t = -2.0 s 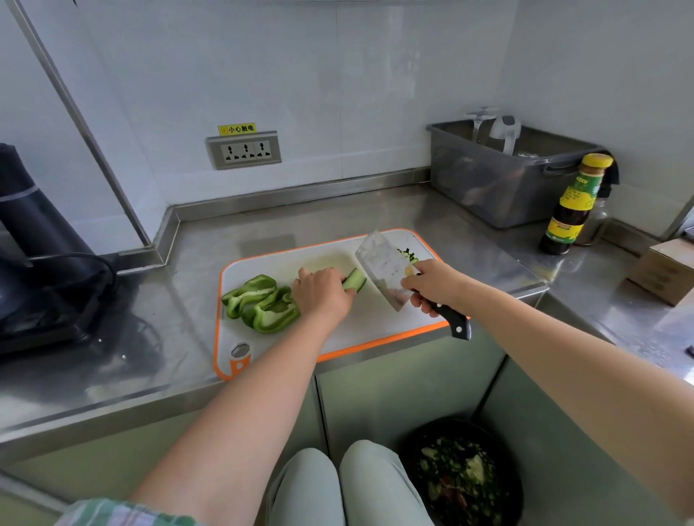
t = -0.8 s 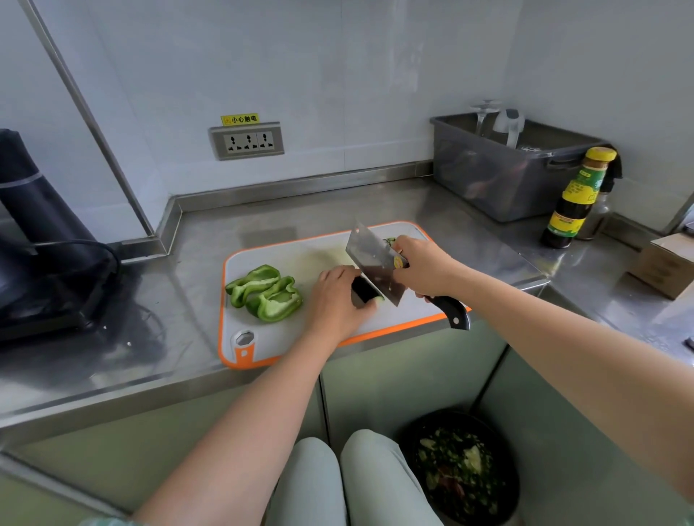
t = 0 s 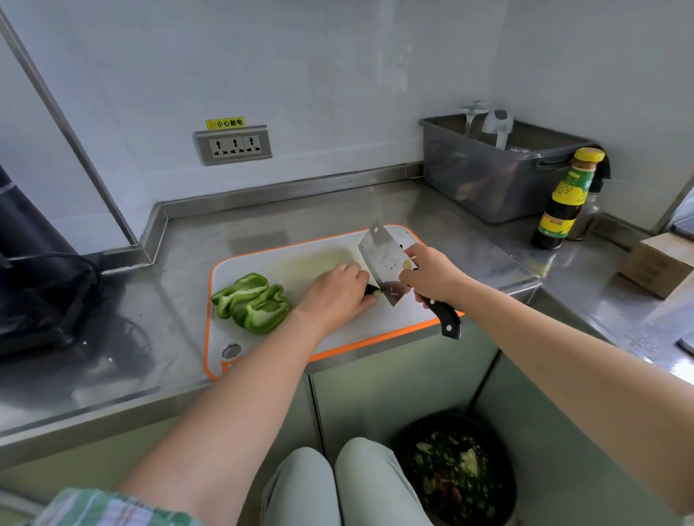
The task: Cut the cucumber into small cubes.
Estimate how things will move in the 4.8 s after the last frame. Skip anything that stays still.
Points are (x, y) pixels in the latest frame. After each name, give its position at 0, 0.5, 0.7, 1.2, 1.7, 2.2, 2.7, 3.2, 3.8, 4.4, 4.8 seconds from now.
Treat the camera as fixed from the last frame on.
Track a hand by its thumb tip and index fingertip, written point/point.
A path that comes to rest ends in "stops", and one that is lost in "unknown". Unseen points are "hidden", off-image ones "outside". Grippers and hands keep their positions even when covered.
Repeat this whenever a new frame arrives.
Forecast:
steel cleaver with black handle: (391, 267) (392, 267) (392, 267) (385, 255) (385, 256) (386, 237) (390, 239) (384, 241) (374, 243) (372, 269) (370, 269)
dark green cucumber piece: (368, 290) (360, 294) (351, 290) (356, 268) stops
left hand: (372, 293)/(356, 287) (371, 302)/(359, 279) (360, 301)/(352, 285) (361, 266)/(359, 253) (355, 261)/(357, 259) (361, 256)/(356, 256) (365, 254)/(361, 257) (363, 257)/(360, 259) stops
right hand: (410, 274)/(405, 262) (410, 275)/(406, 265) (411, 276)/(406, 269) (403, 265)/(398, 257) (404, 267)/(397, 257) (404, 238)/(394, 225) (411, 237)/(399, 230) (406, 237)/(407, 243) (393, 240)/(388, 242) (393, 262)/(386, 273) (386, 271)/(385, 272)

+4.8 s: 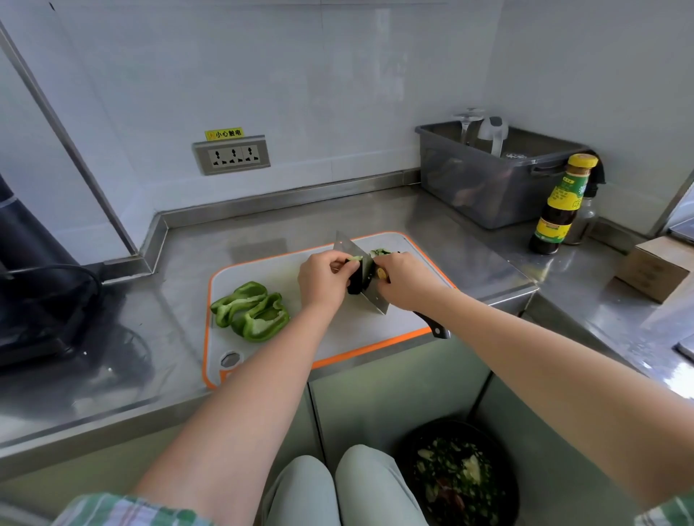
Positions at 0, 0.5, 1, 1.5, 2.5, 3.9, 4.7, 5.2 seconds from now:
steel cleaver with black handle: (368, 277) (379, 244) (377, 244) (371, 243) (366, 244) (373, 260) (373, 246) (368, 249)
right hand: (383, 278)/(382, 279) (402, 243)/(399, 250) (392, 240)/(392, 249) (388, 239)/(383, 242) (380, 244)/(377, 244) (394, 264)/(392, 268) (393, 243)/(392, 248) (385, 249)/(385, 256)

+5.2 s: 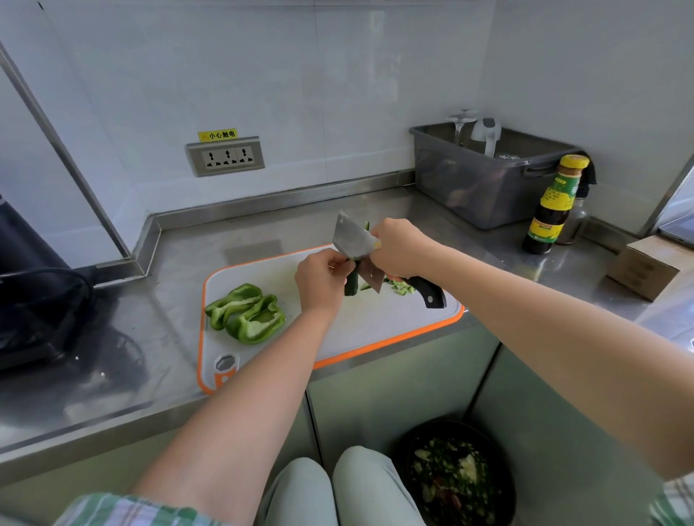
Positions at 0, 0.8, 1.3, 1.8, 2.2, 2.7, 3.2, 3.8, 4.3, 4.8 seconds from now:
steel cleaver with black handle: (363, 251) (362, 281) (365, 267) (364, 280) (350, 280) (354, 282) (351, 282) (346, 281) stops
dark green cucumber piece: (351, 280) (351, 279) (348, 291) (345, 303) stops
left hand: (348, 263)/(350, 262) (350, 264)/(351, 263) (339, 269)/(343, 281) (342, 286)/(334, 298) (333, 302)/(330, 304) (338, 293)/(334, 300) (339, 293)/(334, 300) (337, 299)/(333, 301) stops
right hand: (380, 250)/(381, 257) (375, 280)/(374, 281) (390, 271)/(385, 273) (384, 280)/(382, 284) (376, 284)/(368, 283) (377, 284)/(375, 286) (373, 286)/(372, 289) (369, 286)/(364, 286) (364, 288)/(359, 286) (361, 288)/(355, 276)

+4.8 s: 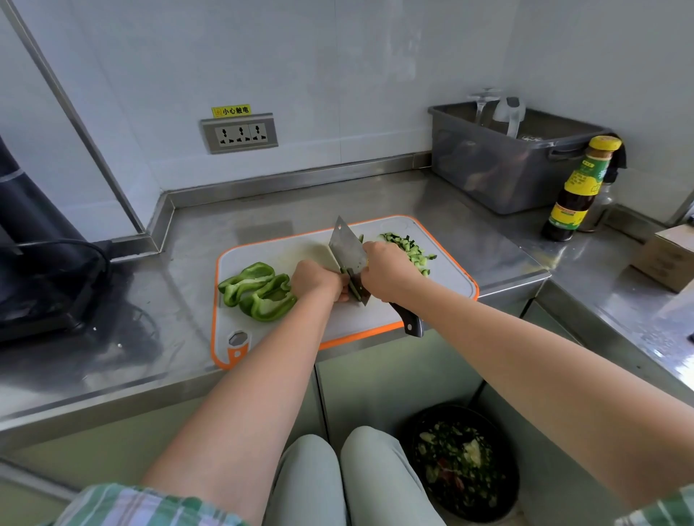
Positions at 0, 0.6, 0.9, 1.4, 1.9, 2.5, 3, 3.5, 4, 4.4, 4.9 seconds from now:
steel cleaver with black handle: (354, 259) (352, 259) (355, 254) (387, 231) (412, 222) (417, 220) (414, 224) (394, 240) (381, 252) (370, 247) (369, 254)
dark green cucumber piece: (352, 287) (354, 289) (353, 289) (350, 289) (366, 282) (378, 278) (369, 270) (363, 272) (359, 277) stops
left hand: (347, 280)/(342, 284) (350, 281)/(344, 285) (346, 282)/(344, 285) (338, 283)/(345, 272) (358, 277)/(380, 247) (390, 265)/(381, 257) (359, 254)/(366, 256) (359, 275)/(357, 269) (356, 277)/(363, 271) (357, 280)/(360, 274) (355, 281)/(355, 277)
right hand: (374, 269)/(367, 257) (374, 269)/(371, 264) (376, 267)/(376, 264) (402, 236)/(396, 233) (423, 228)/(419, 231) (429, 226)/(422, 226) (426, 230)/(419, 228) (415, 245)/(409, 243) (399, 251)/(393, 243) (389, 251)/(386, 240) (390, 255)/(386, 250)

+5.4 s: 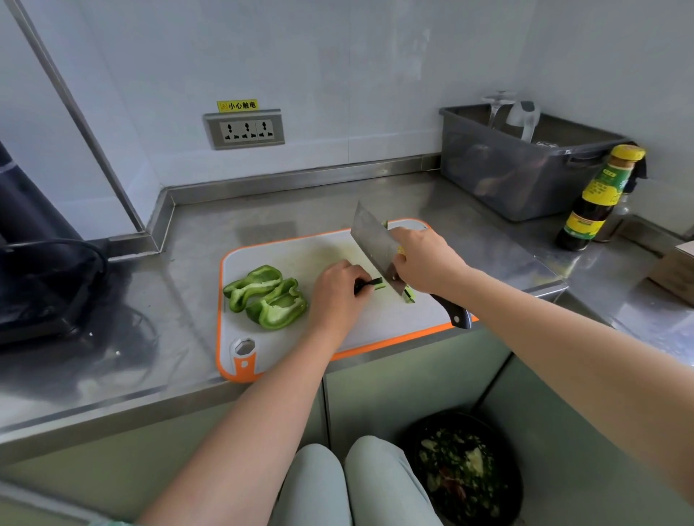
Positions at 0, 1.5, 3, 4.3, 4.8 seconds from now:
steel cleaver with black handle: (383, 252) (381, 255) (378, 253) (379, 249) (371, 260)
right hand: (403, 251)/(394, 243) (400, 256)/(386, 238) (395, 253)/(388, 244) (403, 254)/(392, 247) (393, 267)/(388, 260)

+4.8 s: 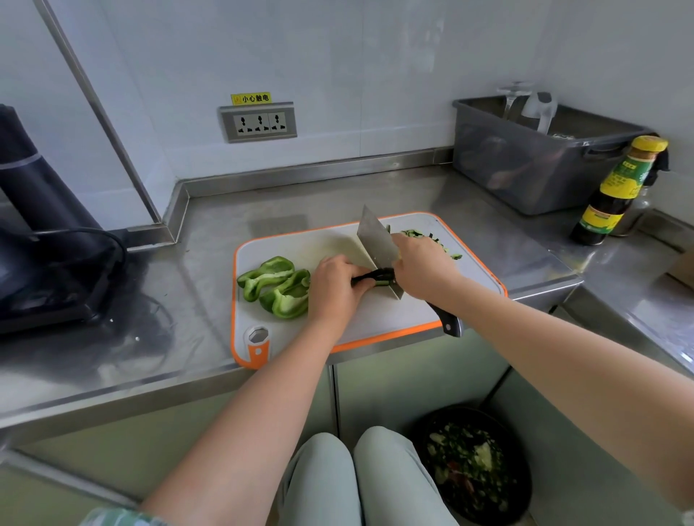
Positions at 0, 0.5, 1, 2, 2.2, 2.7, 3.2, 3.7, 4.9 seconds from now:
right hand: (405, 259)/(399, 252) (403, 257)/(400, 249) (407, 254)/(398, 245) (402, 258)/(395, 246) (410, 246)/(398, 241) (407, 254)/(399, 246) (397, 264)/(393, 255) (398, 262)/(394, 254) (401, 247)/(394, 241)

